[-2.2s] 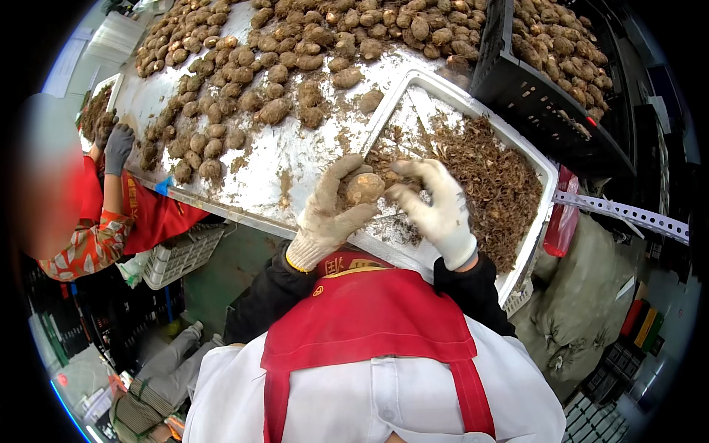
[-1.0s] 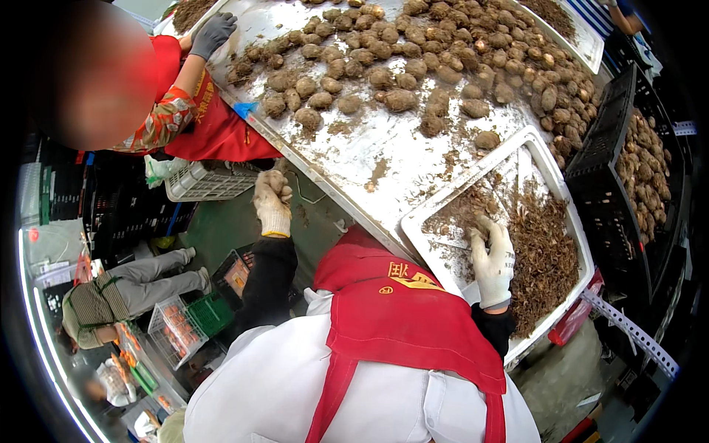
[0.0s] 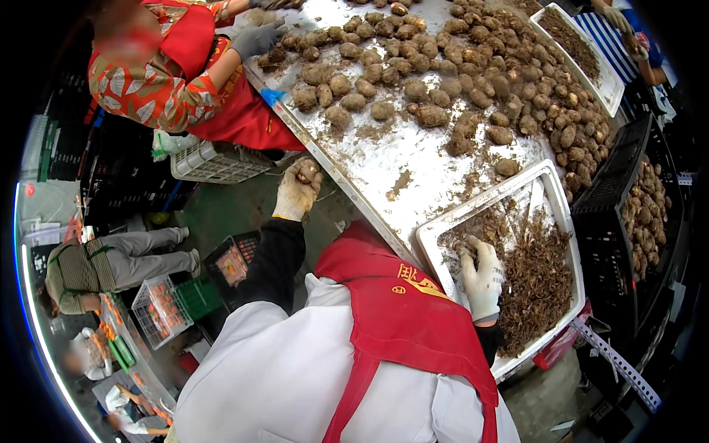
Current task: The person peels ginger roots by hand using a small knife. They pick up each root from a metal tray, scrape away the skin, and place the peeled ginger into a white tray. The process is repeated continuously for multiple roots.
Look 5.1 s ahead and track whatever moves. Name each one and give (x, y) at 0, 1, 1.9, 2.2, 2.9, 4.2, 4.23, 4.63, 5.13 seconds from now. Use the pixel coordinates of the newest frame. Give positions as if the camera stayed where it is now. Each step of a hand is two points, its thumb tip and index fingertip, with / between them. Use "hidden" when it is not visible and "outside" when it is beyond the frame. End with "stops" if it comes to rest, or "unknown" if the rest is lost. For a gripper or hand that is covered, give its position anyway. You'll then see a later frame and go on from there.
round brown taro root: (307, 172) (317, 181) (308, 171) (346, 157) (372, 95) hidden hidden hidden hidden
oval brown taro root with pale tip: (500, 135) (500, 135) (500, 135) (500, 135) (500, 135) (520, 167) (521, 173) (514, 242) (495, 257)
left hand: (295, 162)/(300, 166) (304, 161)/(307, 174) (289, 155)/(304, 151) (335, 141)/(350, 145) (365, 75)/(364, 86) (519, 154)/(523, 162) (520, 160)/(525, 168) (509, 232)/(514, 231) (493, 235)/(499, 248)
right hand: (467, 253)/(472, 241) (471, 263)/(475, 252) (466, 256)/(469, 243) (465, 258)/(469, 246) (468, 265)/(473, 254) (487, 271)/(503, 258) (493, 270)/(509, 256) (516, 252)/(532, 233) (512, 263)/(514, 258)

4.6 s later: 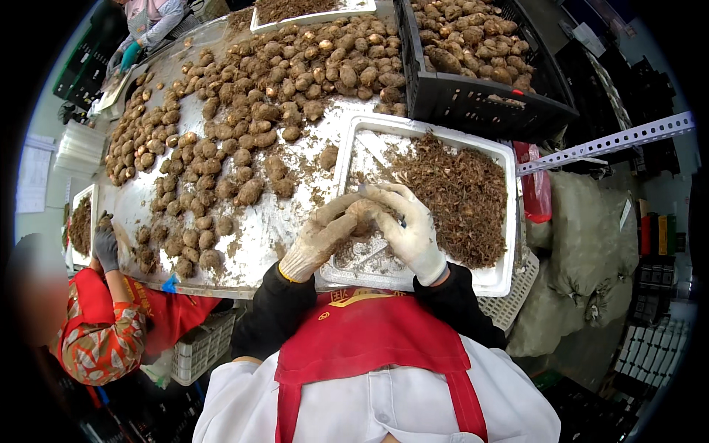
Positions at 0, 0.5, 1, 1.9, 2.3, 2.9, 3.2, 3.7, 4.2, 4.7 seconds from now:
oval brown taro root with pale tip: (361, 215) (371, 232) (384, 219) (375, 211) (377, 209) (381, 205) (378, 201) (379, 209) (382, 208) (387, 213)
small blue-handled knife: hidden (401, 218) (405, 221) (411, 225) (413, 222) (409, 217) (409, 218) (411, 222) (412, 224) (420, 228)
left hand: (351, 213)/(365, 200) (354, 222)/(375, 219) (358, 208)/(378, 212) (370, 214)/(371, 195) (376, 209)/(371, 192) (373, 202)/(381, 195) (363, 198)/(379, 198) (372, 207)/(378, 198) (371, 209)/(377, 197) (375, 210)/(377, 191)
right hand: (374, 216)/(372, 188) (395, 217)/(393, 212) (385, 241)/(396, 205) (393, 228)/(395, 217) (394, 224)/(395, 218) (394, 220)/(400, 206) (390, 242)/(392, 234) (394, 221)/(401, 217) (401, 232)/(408, 218) (410, 234)/(415, 227)

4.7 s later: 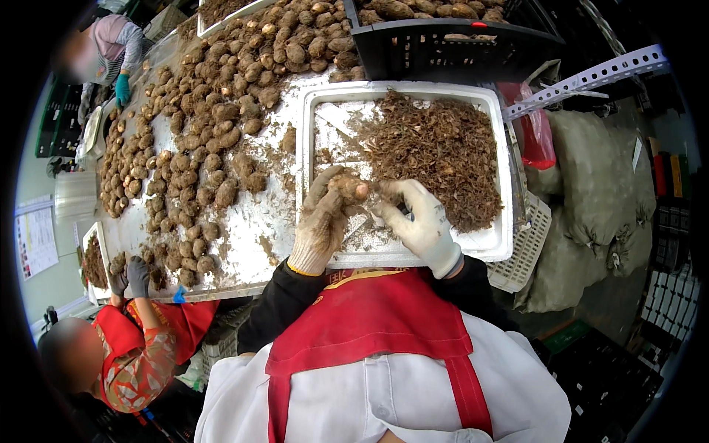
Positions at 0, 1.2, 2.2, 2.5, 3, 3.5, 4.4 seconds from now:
oval brown taro root with pale tip: (350, 189) (361, 212) (351, 211) (355, 215) (347, 213) (329, 223) (242, 315)
small blue-handled knife: (390, 199) (405, 187) (389, 192) (389, 208) (384, 195) (365, 208) hidden
left hand: (333, 190)/(339, 167) (346, 213)/(358, 189) (344, 212)/(358, 192) (344, 215)/(359, 196) (320, 197)/(355, 193) (317, 207)/(342, 208) (225, 313)/(233, 307)
right hand: (378, 208)/(385, 199) (394, 190)/(394, 176) (380, 208)/(383, 191) (373, 202)/(379, 195) (385, 200)/(379, 187) (368, 214)/(364, 204) (350, 220)/(345, 215)

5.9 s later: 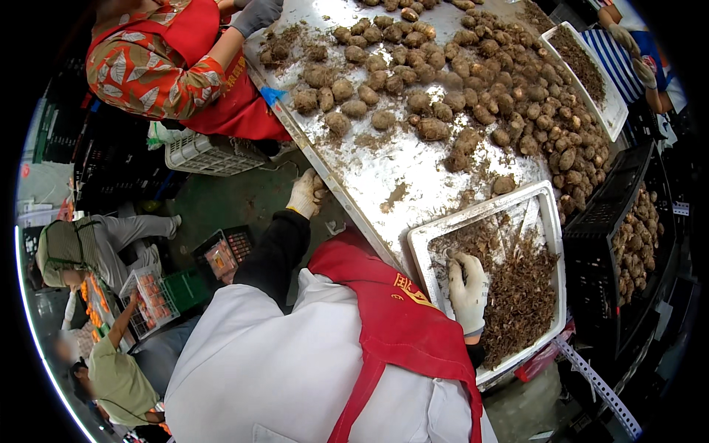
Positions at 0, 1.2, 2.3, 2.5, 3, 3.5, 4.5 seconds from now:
oval brown taro root with pale tip: (319, 190) (369, 6) hidden hidden hidden hidden hidden
large hairy brown taro root: (432, 130) (432, 130) (480, 255) (472, 262) (482, 258) (485, 260) (488, 271)
small blue-handled knife: hidden hidden (494, 266) (487, 269) (489, 269) (498, 274) (500, 282)
left hand: (312, 169)/(320, 173) (366, 11)/(378, 12) (482, 279)/(518, 250) (489, 270)/(495, 253) (498, 258)/(486, 253) (491, 254)/(474, 256) (487, 281)/(482, 269)
right hand: (456, 266)/(455, 259) (458, 278)/(459, 271) (497, 258)/(493, 241) (500, 266)/(491, 247) (503, 263)/(501, 257) (507, 270)/(513, 261) (524, 280)/(503, 264)

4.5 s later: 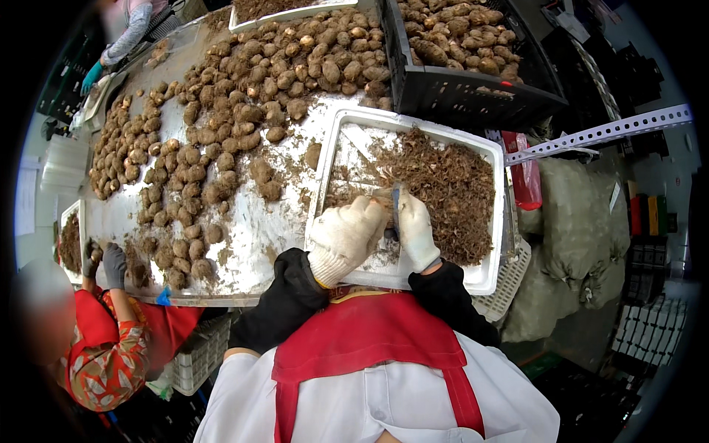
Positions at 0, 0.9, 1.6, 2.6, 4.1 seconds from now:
large hairy brown taro root: (382, 213) (388, 228) (366, 235) (360, 231) (326, 227)
small blue-handled knife: (395, 208) (406, 226) hidden (358, 200) (382, 207)
left hand: (380, 225)/(367, 225) (363, 213)/(366, 216) (356, 211)/(373, 212) (343, 203)/(365, 200) (292, 214)/(329, 211)
right hand: (405, 184)/(383, 194) (403, 215)/(383, 203) (376, 207)/(373, 197) (363, 218)/(363, 204) (381, 213)/(379, 199)

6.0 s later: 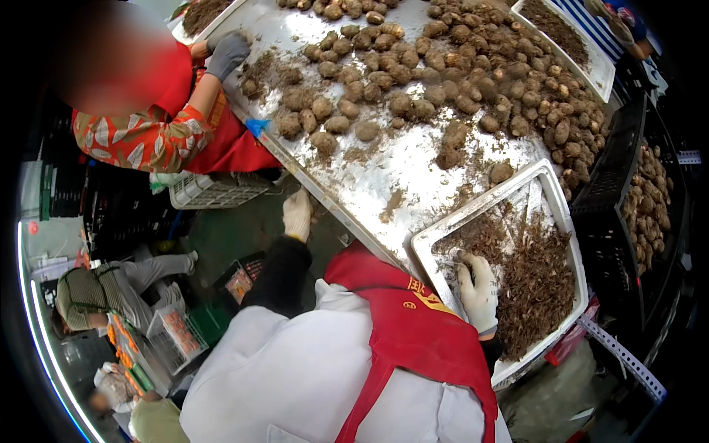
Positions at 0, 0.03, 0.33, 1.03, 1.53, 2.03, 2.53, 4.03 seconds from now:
large hairy brown taro root: (309, 206) (311, 209) (300, 203) (294, 200) (312, 203) (297, 199) (297, 198) (457, 238)
left hand: (301, 184)/(312, 194) (298, 187)/(310, 197) (290, 186)/(301, 195) (282, 183)/(297, 188) (299, 184)/(310, 184) (285, 186)/(300, 191) (287, 178)/(302, 184) (464, 204)/(476, 235)
right hand: (464, 267)/(465, 258) (463, 269)/(465, 259) (463, 264)/(465, 255) (463, 264)/(463, 255) (462, 265)/(463, 256) (464, 264)/(465, 255) (463, 263)/(464, 253) (485, 263)/(496, 244)

